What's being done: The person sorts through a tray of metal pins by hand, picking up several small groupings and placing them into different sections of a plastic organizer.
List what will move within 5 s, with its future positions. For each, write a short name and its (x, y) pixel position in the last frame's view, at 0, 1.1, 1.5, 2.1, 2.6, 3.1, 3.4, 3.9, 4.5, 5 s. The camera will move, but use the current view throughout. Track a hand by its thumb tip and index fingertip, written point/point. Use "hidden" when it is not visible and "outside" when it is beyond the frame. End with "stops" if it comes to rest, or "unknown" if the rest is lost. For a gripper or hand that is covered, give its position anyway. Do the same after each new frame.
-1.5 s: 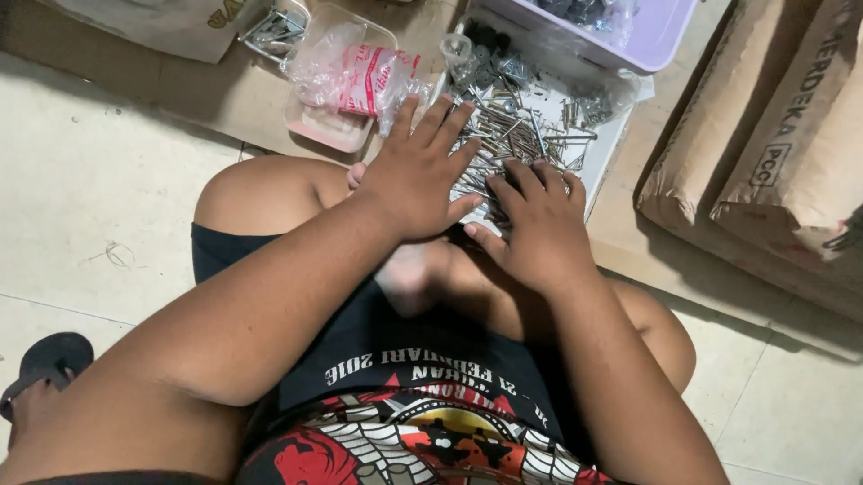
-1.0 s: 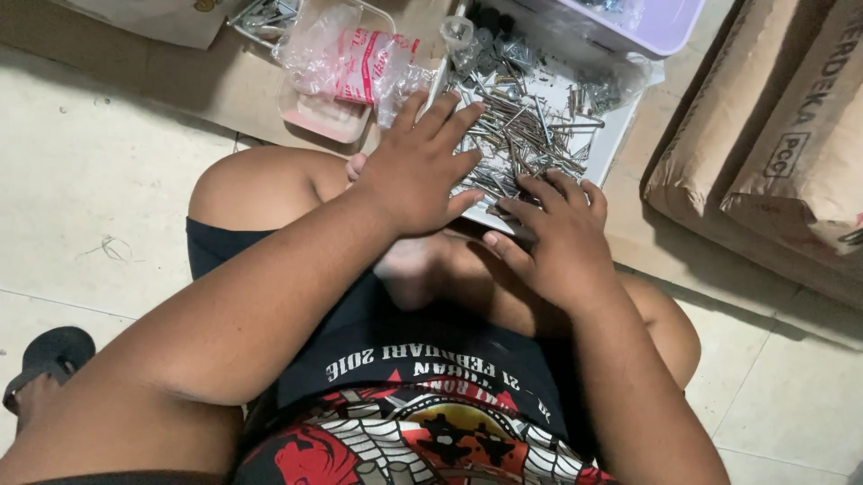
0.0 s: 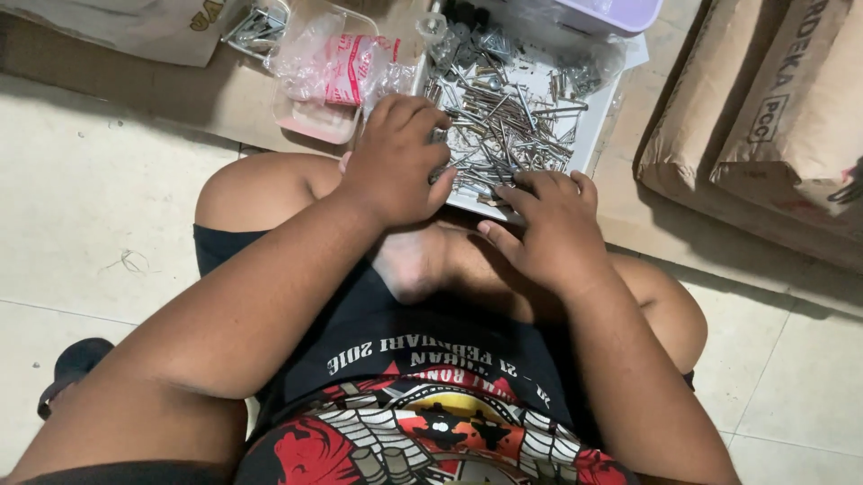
small bunch of metal pins: (440, 136) (422, 105) (430, 116) (462, 149) (390, 20) (409, 16) hidden hidden hidden hidden
left hand: (459, 168)/(437, 159) (420, 134)/(432, 123) (431, 130)/(441, 129) (456, 154)/(455, 142) (404, 19)/(399, 8) (406, 26)/(401, 21) (410, 21)/(409, 27) (408, 37)/(418, 23) (457, 178)/(454, 138) (460, 184)/(450, 130)
right hand: (487, 230)/(501, 194) (448, 152)/(459, 147) (475, 149)/(479, 145) (474, 163)/(479, 160) (498, 164)/(502, 157) (509, 163)/(512, 147) (509, 163)/(513, 148) (510, 156)/(514, 141) (456, 190)/(472, 157) (453, 212)/(467, 170)

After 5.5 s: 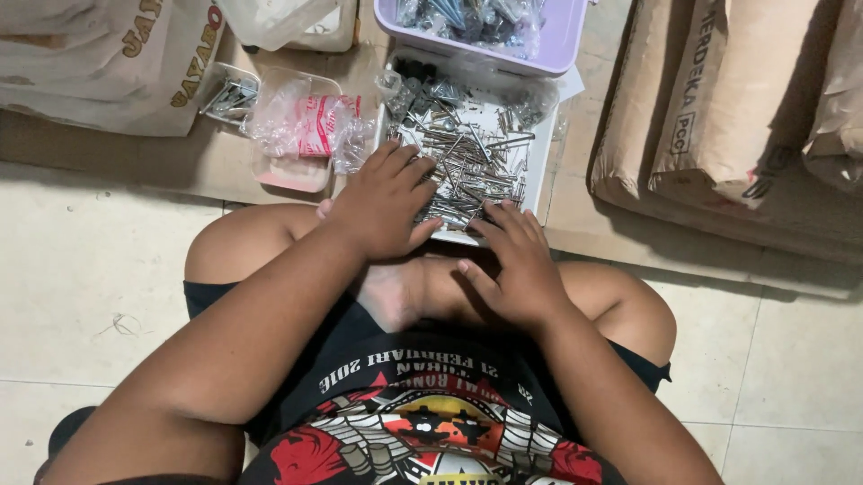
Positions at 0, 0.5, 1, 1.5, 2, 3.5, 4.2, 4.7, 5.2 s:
left hand: (445, 223)/(431, 183) (440, 237)/(436, 182) (437, 237)/(433, 186) (447, 233)/(437, 188) (447, 230)/(441, 193) (443, 229)/(449, 193) (440, 228)/(447, 188) (441, 233)/(436, 190) (439, 227)/(444, 192)
right hand: (459, 265)/(473, 222) (485, 259)/(503, 232) (431, 259)/(462, 215) (435, 266)/(467, 220) (433, 286)/(458, 236) (475, 232)/(479, 190) (430, 262)/(449, 215) (453, 253)/(471, 219) (445, 238)/(461, 196)

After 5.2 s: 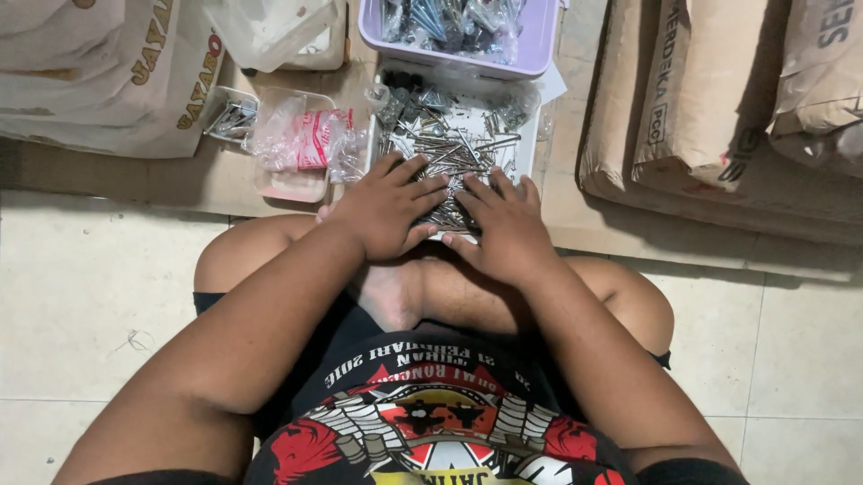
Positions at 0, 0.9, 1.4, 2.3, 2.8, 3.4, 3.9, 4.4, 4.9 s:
right hand: (446, 239)/(460, 196) (451, 223)/(464, 187) (451, 235)/(462, 207) (493, 216)/(501, 185) (497, 214)/(502, 185) (506, 209)/(507, 198) (497, 194)/(509, 171) (468, 168)/(489, 144) (478, 219)/(491, 187)

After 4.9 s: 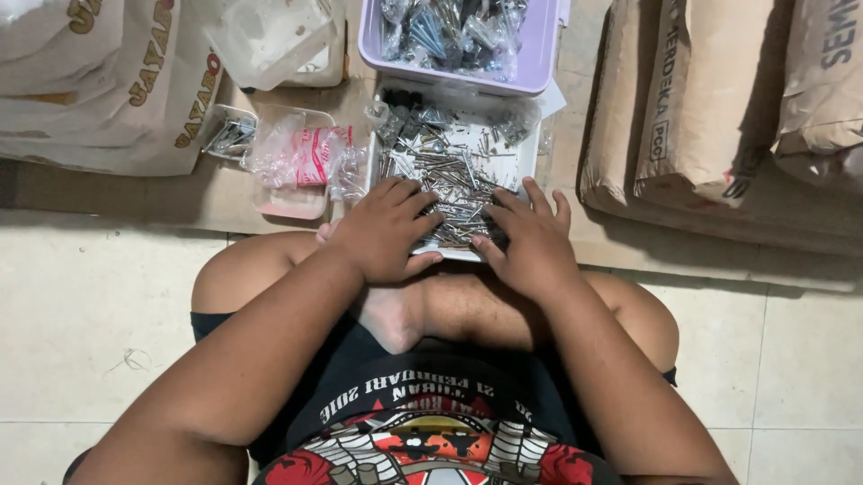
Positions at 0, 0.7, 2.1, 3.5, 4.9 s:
left hand: (444, 259)/(440, 213) (446, 261)/(445, 211) (445, 259)/(445, 212) (440, 256)/(442, 206) (455, 276)/(446, 212)
right hand: (476, 244)/(489, 210) (468, 259)/(491, 221) (425, 289)/(443, 235) (421, 282)/(435, 238) (478, 263)/(500, 227)

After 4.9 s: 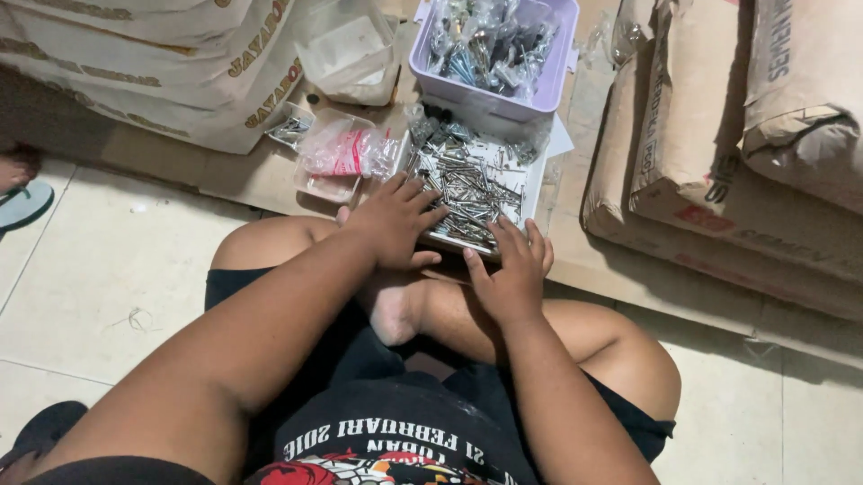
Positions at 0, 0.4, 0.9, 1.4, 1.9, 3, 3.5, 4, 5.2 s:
right hand: (464, 253)/(487, 224) (457, 247)/(476, 228) (456, 218)/(466, 203) (455, 229)/(469, 218) (470, 235)/(488, 215) (472, 234)/(490, 213) (470, 234)/(487, 215) (466, 233)/(487, 213) (493, 238)/(497, 236)

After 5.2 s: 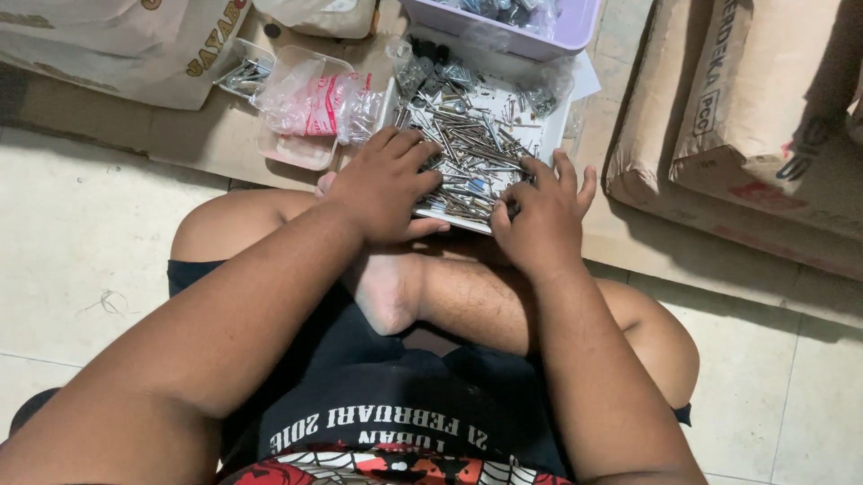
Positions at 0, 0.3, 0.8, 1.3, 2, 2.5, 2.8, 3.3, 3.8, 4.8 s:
left hand: (447, 226)/(435, 175) (447, 226)/(432, 175) (421, 173)/(422, 151) (397, 156)/(416, 148) (420, 171)/(414, 157) (423, 173)/(415, 157) (424, 175)/(416, 159) (424, 172)/(416, 158) (425, 172)/(417, 158) (461, 226)/(453, 165)
right hand: (503, 207)/(508, 204) (505, 204)/(504, 191) (510, 203)/(512, 199) (494, 198)/(498, 183) (503, 203)/(506, 191) (484, 198)/(492, 165) (474, 219)/(479, 203) (474, 204)/(490, 176) (493, 197)/(509, 180) (524, 197)/(530, 180)

